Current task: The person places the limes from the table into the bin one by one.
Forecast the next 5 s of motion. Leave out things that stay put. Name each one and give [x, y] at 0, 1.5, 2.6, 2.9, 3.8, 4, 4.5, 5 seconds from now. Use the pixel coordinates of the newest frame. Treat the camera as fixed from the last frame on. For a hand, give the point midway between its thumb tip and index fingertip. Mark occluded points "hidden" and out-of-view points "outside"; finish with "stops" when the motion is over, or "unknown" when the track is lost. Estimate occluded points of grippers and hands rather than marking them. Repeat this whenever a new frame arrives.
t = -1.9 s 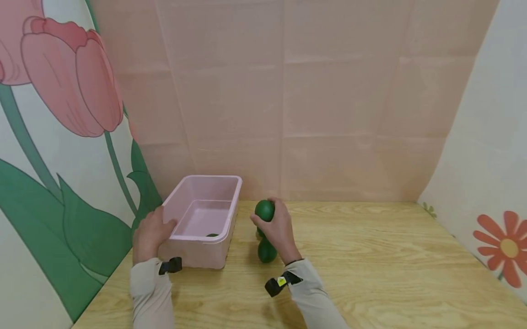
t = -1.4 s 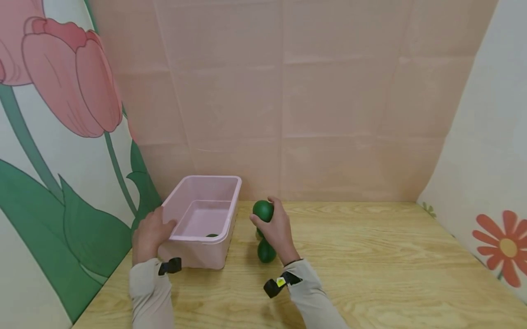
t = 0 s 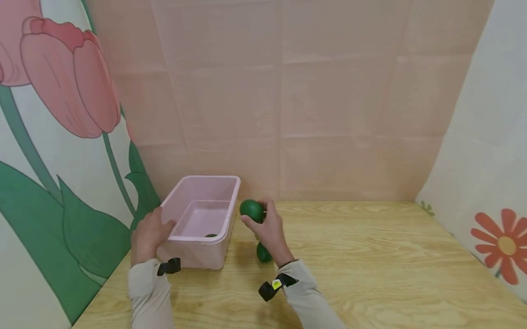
green lime: [252, 211] [235, 211] [197, 220] stops
right hand: [260, 208] [248, 210] [240, 212] [238, 216] [238, 219] [239, 218] [242, 217] [244, 216]

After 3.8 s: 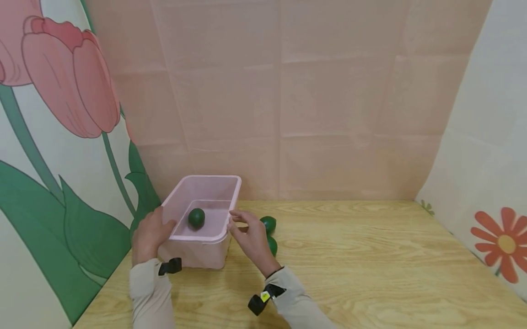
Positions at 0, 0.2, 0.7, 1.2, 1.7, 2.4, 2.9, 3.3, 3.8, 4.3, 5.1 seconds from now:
right hand: [239, 218] [240, 218] [243, 216] [245, 216] [247, 216] [249, 217] [251, 218] [254, 219] [256, 219] stops

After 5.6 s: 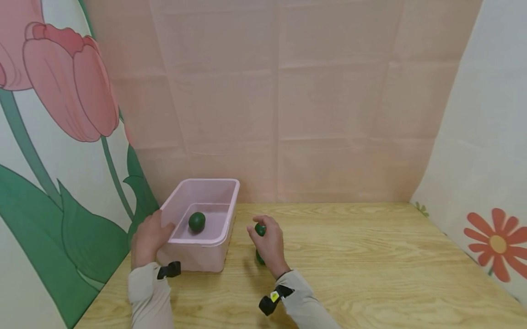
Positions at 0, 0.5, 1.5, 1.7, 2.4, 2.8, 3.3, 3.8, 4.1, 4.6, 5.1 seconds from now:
right hand: [260, 223] [260, 225] [262, 226] [263, 227] [265, 230] [266, 233] [267, 234] [267, 238] [266, 240] [265, 244] [265, 245]

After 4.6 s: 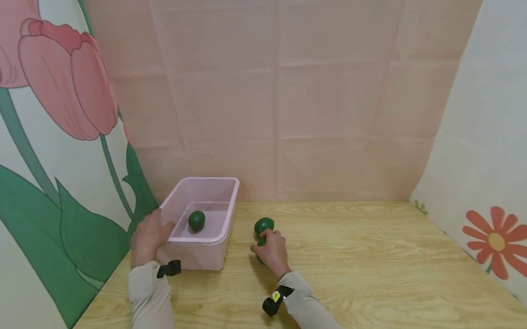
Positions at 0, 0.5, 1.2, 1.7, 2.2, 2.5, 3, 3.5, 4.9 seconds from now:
green lime: [263, 250] [263, 250] [263, 250] [263, 249] [263, 248] [262, 246] [261, 245] [260, 244] [259, 240]

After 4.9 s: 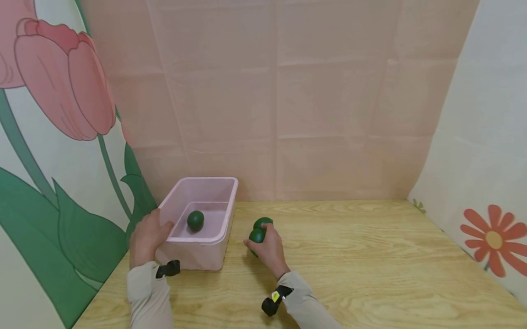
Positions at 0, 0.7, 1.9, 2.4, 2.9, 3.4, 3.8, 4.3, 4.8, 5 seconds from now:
green lime: [258, 239] [258, 237] [258, 233] [257, 231] stops

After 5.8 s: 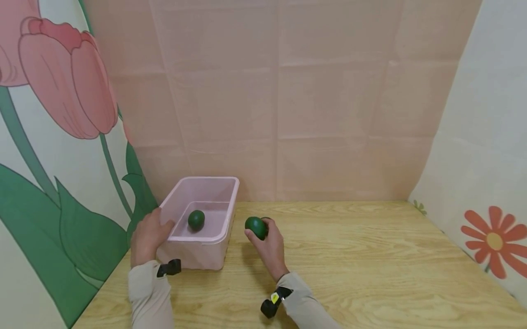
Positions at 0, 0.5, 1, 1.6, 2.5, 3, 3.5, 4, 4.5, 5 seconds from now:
green lime: [256, 228] [255, 225] [254, 225] [253, 226] [252, 226] [250, 224] [248, 223] [246, 222] [244, 221] [241, 222]
right hand: [263, 225] [261, 223] [261, 223] [260, 223] [260, 223] [258, 223] [257, 222] [255, 222] [253, 221] [251, 222]

